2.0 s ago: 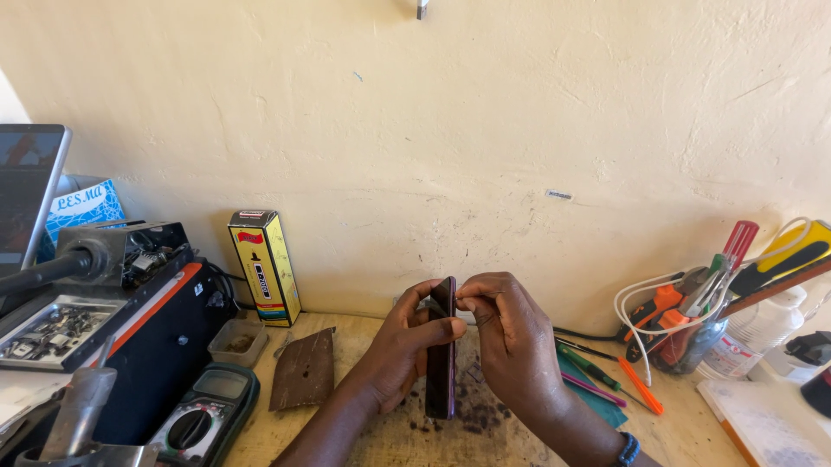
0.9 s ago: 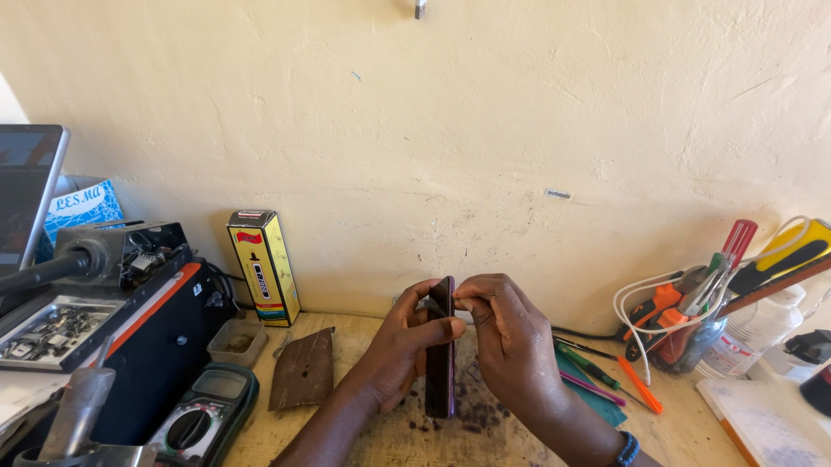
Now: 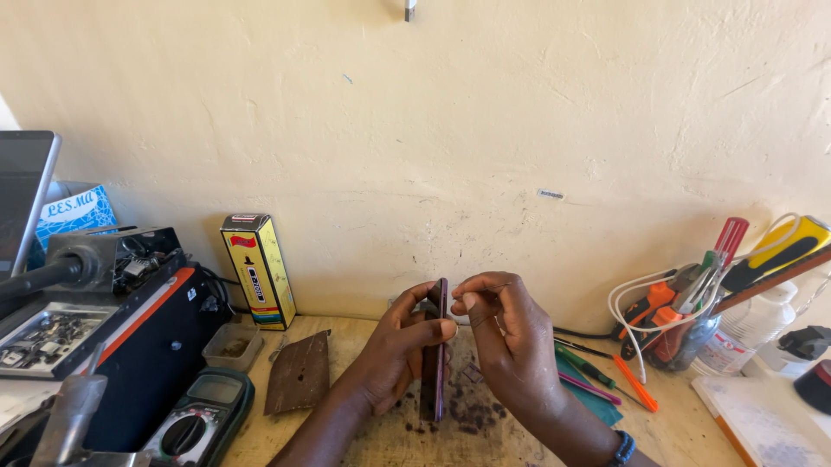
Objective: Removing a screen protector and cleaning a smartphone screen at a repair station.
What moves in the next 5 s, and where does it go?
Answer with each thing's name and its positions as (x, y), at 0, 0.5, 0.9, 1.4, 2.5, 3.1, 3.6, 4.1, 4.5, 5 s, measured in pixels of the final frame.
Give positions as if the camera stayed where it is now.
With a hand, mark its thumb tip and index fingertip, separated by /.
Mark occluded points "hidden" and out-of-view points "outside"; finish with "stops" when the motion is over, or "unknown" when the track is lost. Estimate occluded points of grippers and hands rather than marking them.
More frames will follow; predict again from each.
black smartphone with purple edges: (435, 350) (437, 354) (437, 353) (431, 355) (417, 363) stops
left hand: (451, 325)/(448, 287) (454, 327)/(457, 293) (451, 328)/(456, 292) (449, 330)/(464, 302) (443, 341)/(464, 320) (443, 343)/(465, 324) (446, 349)/(468, 328) (442, 352)/(464, 315) (445, 355)/(470, 329) (442, 352)/(455, 299)
right hand: (471, 297)/(464, 291) (459, 297)/(459, 294) (465, 297)/(462, 295) (464, 298)/(458, 293) (465, 301)/(467, 298) (461, 304)/(463, 301) (463, 305)/(465, 307) (471, 301)/(473, 304) (468, 304)/(470, 309) (477, 317)/(472, 304)

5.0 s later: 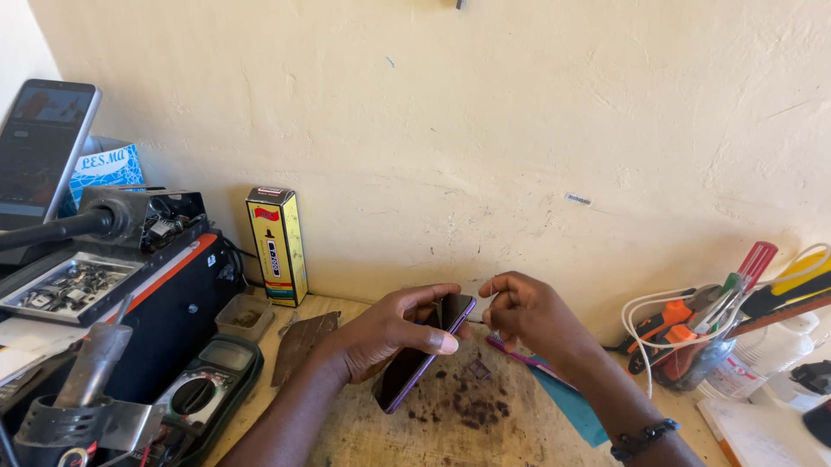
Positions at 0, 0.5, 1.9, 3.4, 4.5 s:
black smartphone with purple edges: (423, 353) (417, 342) (416, 332) stops
small SIM card tray: (478, 370) (478, 370) (476, 294) stops
left hand: (449, 341)/(465, 292) (453, 339)/(457, 277) (437, 315)/(446, 269) (444, 324)/(442, 268) (448, 320)/(438, 260)
right hand: (485, 312)/(480, 299) (512, 352)/(508, 353) (479, 298)/(478, 284) (478, 300)/(467, 280) (477, 300)/(474, 283)

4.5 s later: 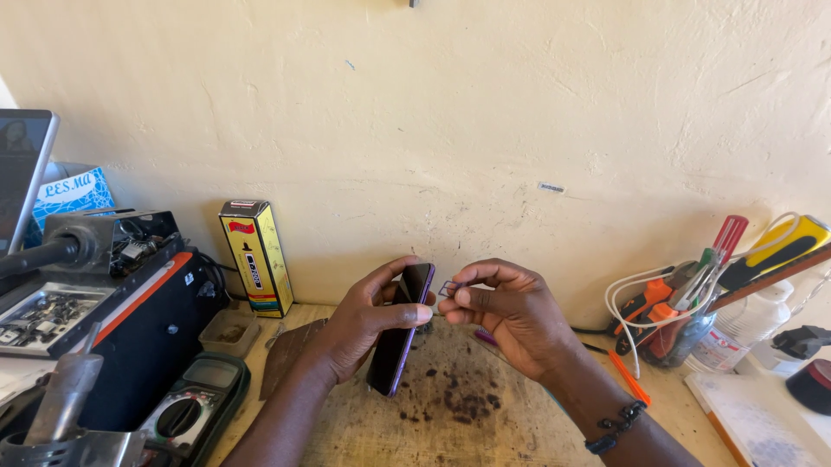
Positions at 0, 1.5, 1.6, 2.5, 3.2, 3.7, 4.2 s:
black smartphone with purple edges: (401, 330) (405, 329) (404, 330) (405, 326) (412, 325) (415, 326) (420, 329)
small SIM card tray: (449, 289) (443, 298) (443, 298) (444, 298) (448, 299) (449, 303) (450, 307)
left hand: (430, 317)/(419, 258) (436, 319)/(413, 258) (437, 320)/(412, 259) (443, 319)/(401, 253) (453, 320)/(402, 248) stops
right hand: (459, 295)/(455, 278) (444, 305)/(435, 300) (448, 304)/(438, 302) (449, 313)/(443, 279) (453, 303)/(449, 307) (450, 308)/(447, 311) (455, 309)/(450, 316)

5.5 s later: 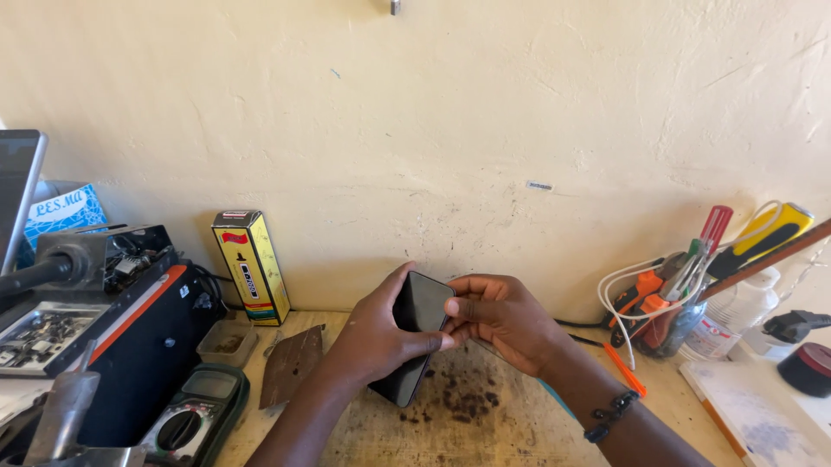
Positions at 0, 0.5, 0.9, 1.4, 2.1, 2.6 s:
black smartphone with purple edges: (414, 337) (422, 337) (417, 338) (416, 346) (436, 303) (442, 316)
left hand: (454, 346)/(411, 265) (437, 311)/(441, 306) (439, 310)/(444, 306) (441, 318)/(442, 324) (427, 324)/(437, 302) (432, 333)/(432, 308)
right hand: (444, 304)/(432, 298) (446, 297)/(436, 287) (448, 293)/(435, 292) (444, 300)/(434, 297) (474, 269)/(467, 280) (470, 284)/(465, 290)

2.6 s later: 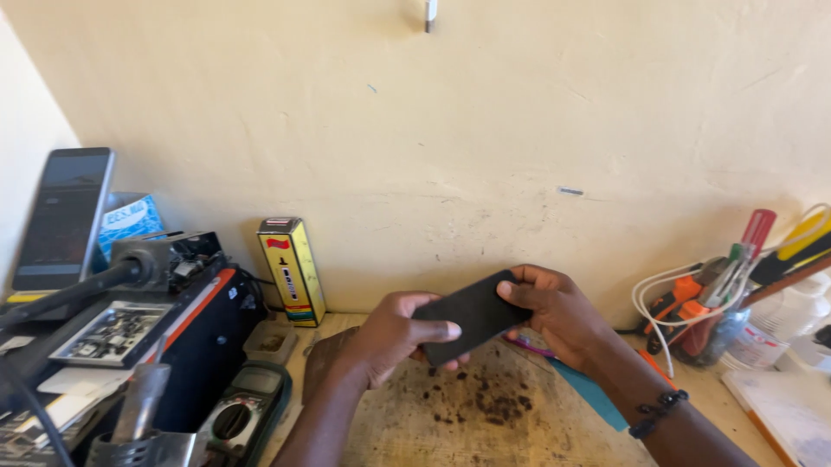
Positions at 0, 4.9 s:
black smartphone with purple edges: (470, 317) (491, 333)
left hand: (461, 333)/(459, 309) (482, 345)/(506, 316)
right hand: (497, 285)/(492, 291) (263, 171)/(207, 134)

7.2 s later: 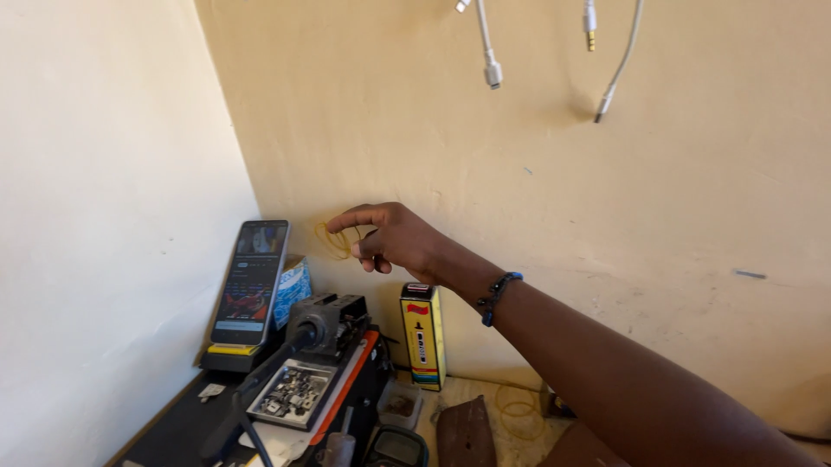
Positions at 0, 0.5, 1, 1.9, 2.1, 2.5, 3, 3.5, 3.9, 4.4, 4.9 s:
black smartphone with purple edges: hidden outside outside (662, 436) outside outside outside outside outside outside outside
yellow rubber bands: (338, 239) (447, 313) (582, 405) hidden hidden hidden hidden hidden hidden hidden hidden
right hand: (361, 250)/(336, 231) (520, 347)/(490, 351) (585, 373)/(560, 369) (682, 434)/(664, 423) (682, 442)/(663, 434) (681, 434)/(664, 421) (684, 418)/(673, 419) (683, 417)/(661, 414) (683, 422)/(679, 423) (699, 430)/(705, 435) (701, 435)/(692, 432)

